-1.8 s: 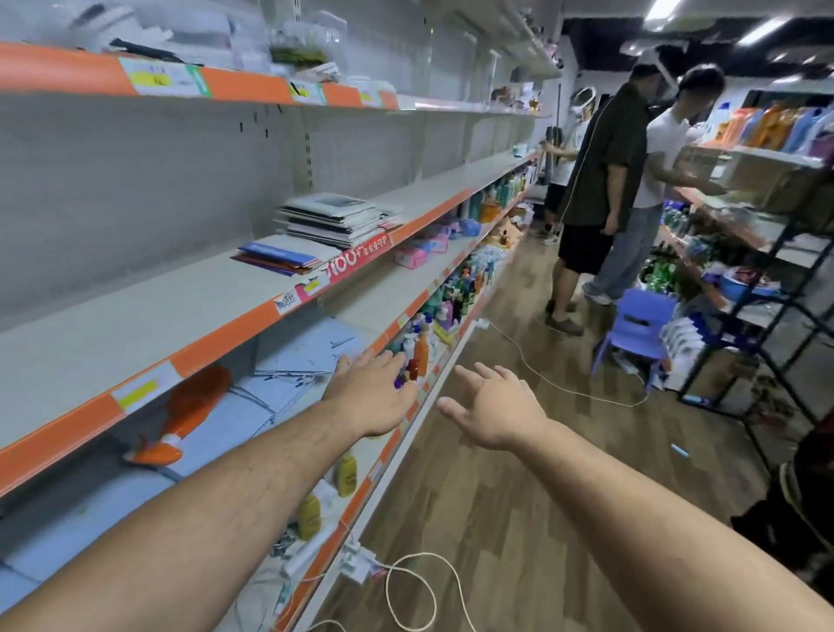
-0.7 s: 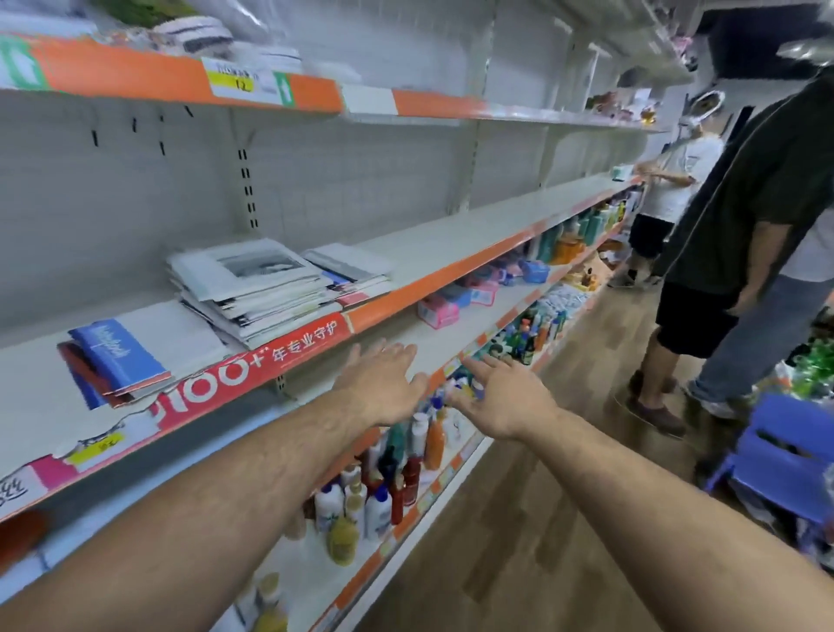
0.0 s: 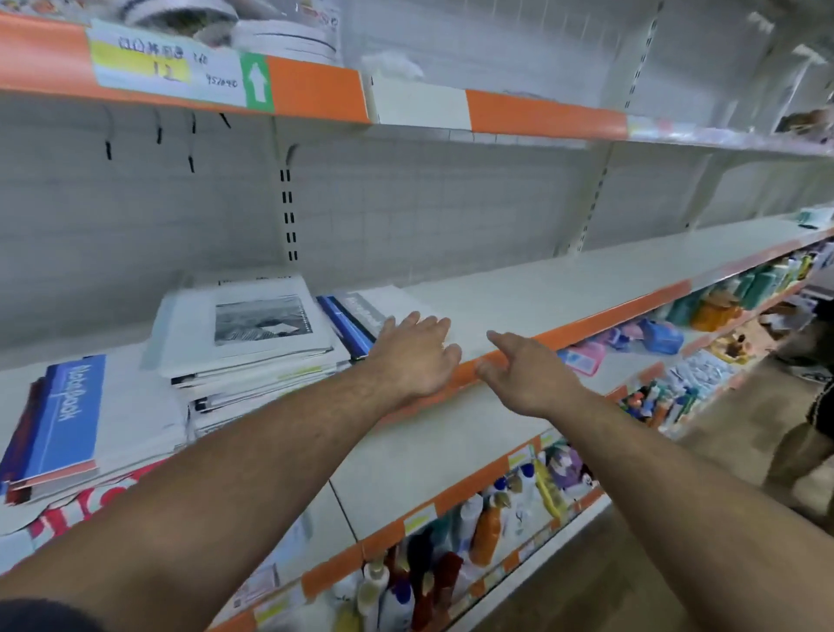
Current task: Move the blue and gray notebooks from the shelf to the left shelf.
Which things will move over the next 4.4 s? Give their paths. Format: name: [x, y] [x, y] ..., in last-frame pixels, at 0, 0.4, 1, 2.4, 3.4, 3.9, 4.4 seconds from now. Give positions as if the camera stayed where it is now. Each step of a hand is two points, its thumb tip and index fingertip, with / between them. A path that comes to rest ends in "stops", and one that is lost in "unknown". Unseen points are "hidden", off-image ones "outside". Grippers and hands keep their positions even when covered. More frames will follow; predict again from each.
gray and white notebook: [384, 308] [384, 308] [413, 303] [455, 286] [459, 311] [434, 359] [242, 573]
blue and white notebook: [344, 324] [344, 324] [374, 308] [419, 307] [414, 324] [383, 412] outside
left hand: [454, 342]/[445, 316] [424, 311]/[405, 293] [403, 321]/[378, 329] [405, 329]/[376, 342] [411, 351]/[403, 339] [417, 476]/[403, 454] outside
right hand: [476, 360]/[492, 331] [436, 311]/[447, 306] [446, 307]/[450, 312] [472, 311]/[469, 313] [489, 328]/[484, 325] [504, 370]/[489, 369] [377, 533]/[374, 539]

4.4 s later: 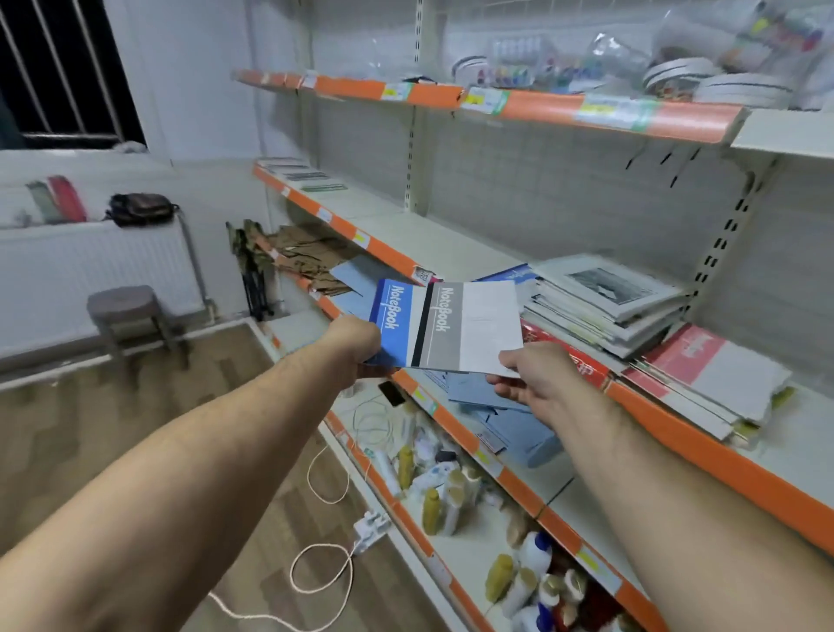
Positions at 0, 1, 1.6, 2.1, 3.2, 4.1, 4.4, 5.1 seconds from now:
gray and white notebook: [467, 326] [298, 246] [269, 210] [251, 181] [315, 170] [324, 178] [327, 177] [327, 192]
blue and white notebook: [399, 322] [242, 242] [225, 201] [208, 172] [281, 155] [284, 160] [284, 159] [277, 153]
left hand: [375, 348]/[381, 341] [226, 260]/[226, 254] [212, 211]/[211, 211] [192, 182]/[194, 179] [275, 163]/[277, 163] [284, 167]/[286, 166] [284, 164]/[288, 160] [289, 163]/[295, 161]
right hand: [503, 363]/[497, 356] [312, 252]/[309, 252] [282, 211]/[278, 210] [252, 182]/[248, 179] [302, 165]/[299, 165] [299, 169]/[300, 169] [301, 168]/[301, 167] [307, 179]/[304, 177]

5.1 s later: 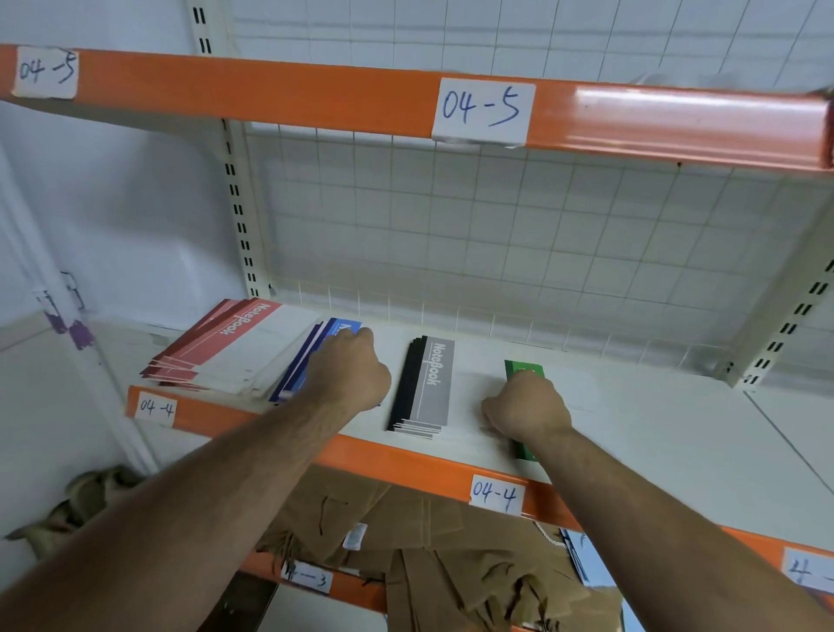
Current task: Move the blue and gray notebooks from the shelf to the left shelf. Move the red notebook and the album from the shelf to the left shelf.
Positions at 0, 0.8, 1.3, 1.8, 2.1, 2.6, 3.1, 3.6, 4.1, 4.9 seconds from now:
gray and white notebook: [456, 384] [451, 388] [441, 372] [441, 372] hidden hidden hidden hidden hidden hidden
left hand: [368, 364]/[364, 344] [410, 362]/[399, 351] [526, 397]/[531, 365] outside outside unknown
right hand: [502, 409]/[503, 412] [490, 418]/[482, 410] [562, 431]/[607, 409] outside outside unknown

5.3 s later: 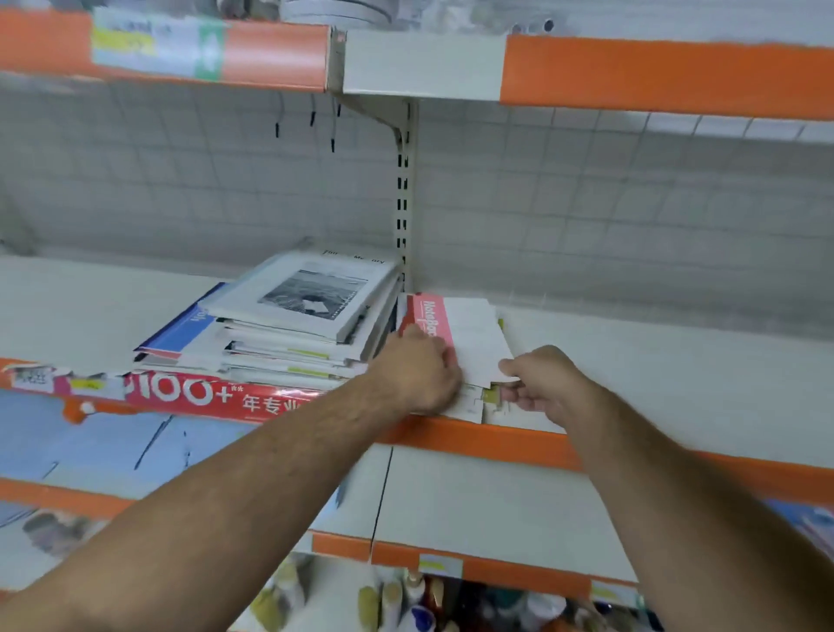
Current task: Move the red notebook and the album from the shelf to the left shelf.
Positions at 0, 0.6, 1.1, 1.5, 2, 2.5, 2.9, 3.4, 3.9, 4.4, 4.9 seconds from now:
red and white notebooks: [459, 336] [488, 336] [488, 338] [489, 334] [545, 316] [461, 329] [454, 339] [472, 333] [489, 356] [433, 416] [45, 532]
album with blue and yellow painted cover: hidden [418, 304] [418, 304] [418, 304] [418, 304] [418, 304] [471, 311] [544, 322] [659, 363] [724, 630] outside
left hand: [452, 355]/[431, 364] [455, 362]/[440, 376] [452, 358]/[440, 353] [448, 359]/[444, 354] [427, 340]/[426, 359] [425, 350]/[437, 341] [416, 361]/[428, 351] [428, 363]/[437, 347] [444, 391]/[453, 368] [403, 496]/[416, 458] outside
right hand: [506, 369]/[509, 376] [504, 366]/[505, 367] [504, 365]/[510, 353] [506, 361]/[513, 349] [558, 346]/[553, 349] [512, 319]/[506, 352] [520, 375]/[512, 382] [613, 369]/[592, 372] [706, 408]/[677, 399] [601, 424]/[587, 432] [302, 469]/[278, 496]

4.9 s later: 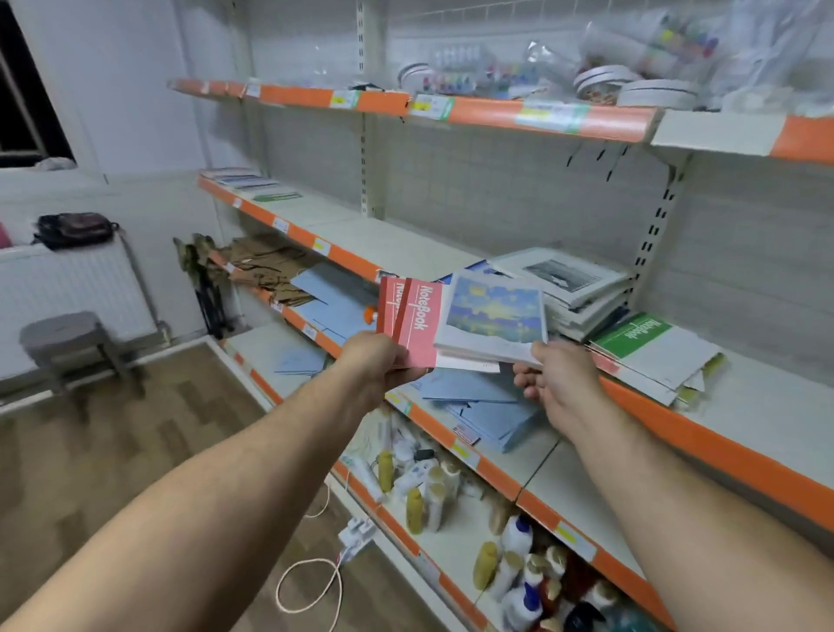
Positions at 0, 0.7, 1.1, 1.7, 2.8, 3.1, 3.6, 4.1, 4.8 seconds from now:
red and white notebooks: [420, 323] [226, 280] [202, 257] [175, 213] [174, 172] [196, 171] [227, 175] [232, 179] [235, 179]
album with blue and yellow painted cover: [493, 317] [282, 269] [249, 244] [217, 205] [203, 171] [217, 168] [226, 160] [224, 163] [232, 169]
left hand: [400, 359]/[406, 346] [204, 301]/[206, 288] [186, 271]/[187, 265] [166, 221]/[167, 219] [160, 174]/[163, 170] [179, 169]/[183, 166] [205, 164]/[203, 165] [208, 169]/[205, 168] [227, 166]/[238, 163]
right hand: [534, 348]/[520, 352] [306, 278]/[294, 282] [271, 250]/[259, 252] [236, 207]/[227, 207] [211, 173]/[205, 175] [224, 171]/[219, 172] [231, 166]/[226, 166] [228, 168]/[226, 171] [237, 177]/[234, 178]

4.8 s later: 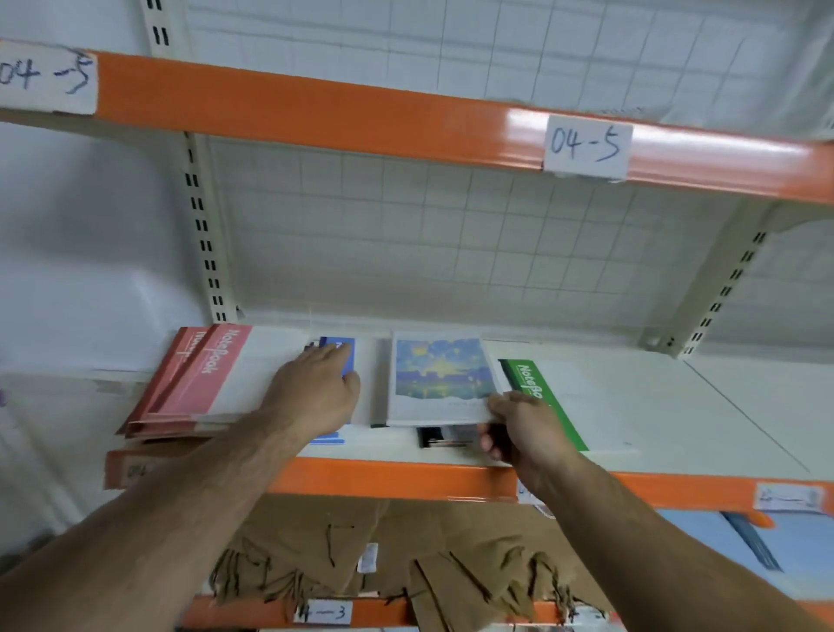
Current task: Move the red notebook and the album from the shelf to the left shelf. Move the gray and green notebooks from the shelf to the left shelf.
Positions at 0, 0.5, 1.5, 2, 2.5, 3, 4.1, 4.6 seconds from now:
album with blue and yellow painted cover: [443, 379] [635, 394] [683, 409] [681, 409] [684, 414] [684, 414] hidden hidden
left hand: [348, 365]/[345, 335] [531, 377]/[509, 346] [640, 392]/[609, 362] [666, 403]/[633, 371] [724, 435]/[694, 393] outside outside outside
right hand: [490, 401]/[481, 409] [677, 413]/[675, 425] [721, 428]/[736, 431] [720, 422]/[729, 429] [817, 472]/[825, 441] outside outside outside

